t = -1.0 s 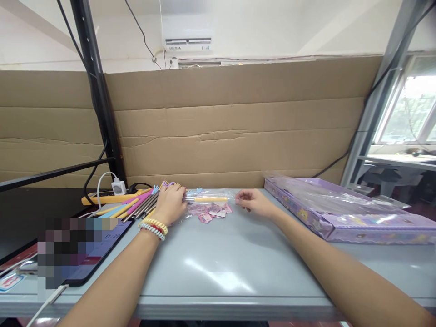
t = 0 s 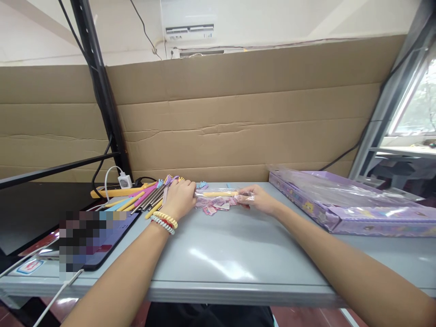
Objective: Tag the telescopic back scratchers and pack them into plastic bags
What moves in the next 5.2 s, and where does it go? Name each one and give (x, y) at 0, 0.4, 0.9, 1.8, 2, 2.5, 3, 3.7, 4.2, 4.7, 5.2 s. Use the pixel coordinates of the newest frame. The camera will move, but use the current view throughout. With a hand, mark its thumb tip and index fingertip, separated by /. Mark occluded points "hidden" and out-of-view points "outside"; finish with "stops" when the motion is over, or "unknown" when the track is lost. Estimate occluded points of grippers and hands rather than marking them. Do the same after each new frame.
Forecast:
yellow telescopic back scratcher: (215, 194) (223, 187) (241, 180) (262, 168) (254, 170) (253, 171) (257, 172) (233, 190) (232, 192) (259, 172) (254, 174)
clear plastic bag with pink header: (218, 196) (222, 187) (223, 182) (193, 172) (204, 186) (211, 206) (210, 210) (211, 211) (211, 219) (229, 196) (226, 194)
yellow handle grip: (226, 194) (230, 186) (257, 176) (262, 187) (257, 190) (253, 191) (256, 191) (246, 208) (243, 209) (254, 193) (251, 196)
left hand: (192, 194)/(194, 193) (194, 192)/(197, 185) (199, 191)/(199, 192) (196, 181)/(194, 176) (207, 193)/(206, 190) (217, 212)/(215, 209) (218, 219)/(216, 212) (221, 207)/(216, 216) (225, 204)/(224, 210) (225, 214)/(225, 200) (224, 213)/(224, 206)
right hand: (235, 198)/(240, 207) (242, 183)/(247, 190) (265, 168)/(268, 172) (255, 182)/(258, 179) (246, 178)/(250, 185) (235, 189)/(250, 189) (238, 186)/(255, 188) (226, 199)/(229, 209) (221, 204)/(230, 209) (237, 182)/(255, 186) (234, 184)/(251, 188)

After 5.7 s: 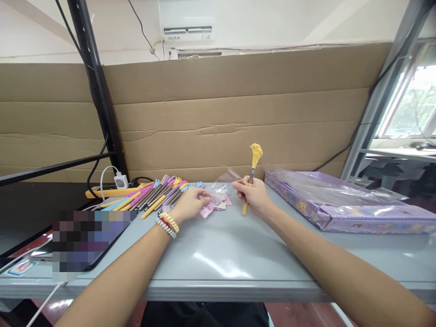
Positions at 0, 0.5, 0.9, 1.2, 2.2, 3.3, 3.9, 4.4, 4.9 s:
yellow telescopic back scratcher: (251, 178) (252, 182) (238, 189) (234, 186) (236, 184) (226, 193) (232, 175) (260, 171) (246, 172)
clear plastic bag with pink header: (219, 188) (219, 191) (214, 198) (213, 205) (217, 203) stops
yellow handle grip: (247, 198) (254, 207) hidden hidden (222, 195) hidden hidden hidden (155, 184)
left hand: (212, 200)/(211, 202) (206, 201)/(208, 195) (201, 208)/(201, 209) (205, 210)/(200, 210) (223, 200)/(227, 196) (219, 197)/(217, 205) (199, 188)/(191, 195) (171, 184)/(164, 189) (160, 183)/(157, 188)
right hand: (232, 184)/(250, 188) (234, 184)/(251, 188) (235, 187)/(248, 200) (233, 186)/(232, 191) (234, 178)/(240, 179) (222, 191)/(222, 197) (256, 161)/(261, 169) (339, 162)/(351, 165) (334, 157)/(338, 165)

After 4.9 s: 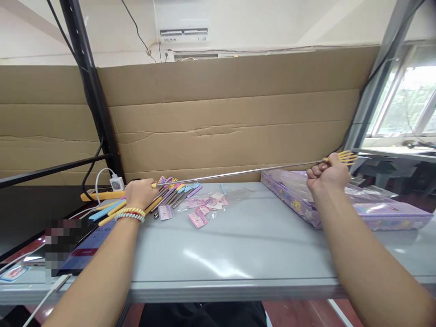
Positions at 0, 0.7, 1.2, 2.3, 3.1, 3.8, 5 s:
yellow telescopic back scratcher: (242, 173) (215, 189) (223, 184) (242, 177) (261, 165) (260, 160) (261, 167)
yellow handle grip: (151, 185) (202, 193) (211, 191) hidden (227, 190) stops
left hand: (156, 185)/(153, 190) (202, 194)/(199, 199) (212, 196)/(209, 197) (223, 188)/(217, 198) (236, 194)/(234, 193) (239, 197)/(230, 204) (242, 194)/(232, 206)
right hand: (326, 157)/(330, 164) (220, 183)/(226, 200) (215, 185)/(217, 192) (256, 162)/(255, 165) (235, 162)/(245, 180) (225, 171)/(244, 178) (233, 170)/(247, 177)

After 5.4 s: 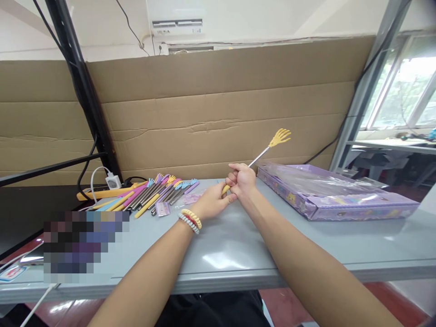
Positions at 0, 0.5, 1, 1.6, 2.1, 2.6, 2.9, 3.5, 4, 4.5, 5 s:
yellow telescopic back scratcher: (256, 161) (255, 160) (253, 160) (251, 162) (259, 170) (262, 165) (254, 167) (245, 167) (247, 165) (216, 181) (205, 175)
yellow handle grip: (225, 189) (226, 187) (230, 185) (230, 187) (230, 193) (159, 172) (132, 178) hidden hidden hidden hidden
left hand: (237, 196)/(233, 194) (235, 192)/(228, 198) (239, 187)/(229, 194) (245, 190)/(230, 200) (240, 201)/(229, 207) (159, 178)/(161, 181) (133, 183)/(129, 185) (152, 173)/(150, 173) (213, 186)/(210, 197) (206, 182)/(196, 198) (203, 179)/(199, 190)
right hand: (229, 165)/(244, 172) (229, 165)/(242, 171) (232, 164)/(246, 168) (235, 160)/(249, 164) (257, 155)/(268, 165) (251, 157)/(261, 165) (242, 161)/(253, 167) (234, 160)/(245, 169) (247, 155)/(246, 163) (238, 155)/(235, 165) (218, 175)/(220, 170)

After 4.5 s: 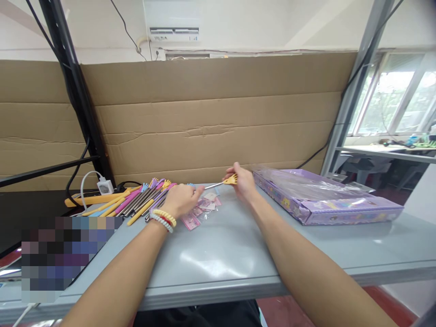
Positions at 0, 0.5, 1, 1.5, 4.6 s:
yellow telescopic back scratcher: (213, 185) (201, 179) (208, 184) (152, 186) (146, 196)
left hand: (203, 187)/(191, 203) (199, 184)/(195, 195) (203, 190)/(204, 195) (149, 193)/(147, 192) (177, 196)/(178, 196)
right hand: (234, 160)/(231, 170) (214, 180)/(216, 174) (203, 184)/(207, 192) (202, 193)/(211, 203) unknown

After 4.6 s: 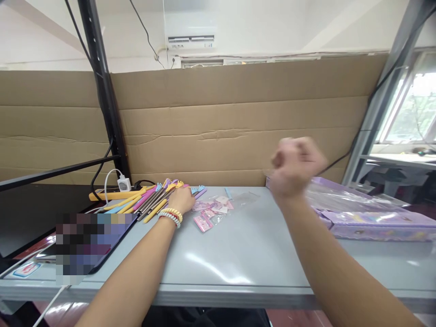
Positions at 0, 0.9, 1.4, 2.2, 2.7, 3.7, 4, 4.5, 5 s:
clear plastic bag with pink header: (215, 204) (217, 202) (221, 192) (223, 191) (201, 187) (226, 257) (207, 258) (192, 253) (191, 255)
left hand: (190, 197)/(190, 197) (200, 207)/(201, 200) (206, 200)/(206, 198) (205, 207)/(200, 206) (192, 185)/(194, 175) (220, 197)/(215, 202) (219, 208)/(216, 194) (217, 206)/(214, 198) (215, 206)/(218, 195)

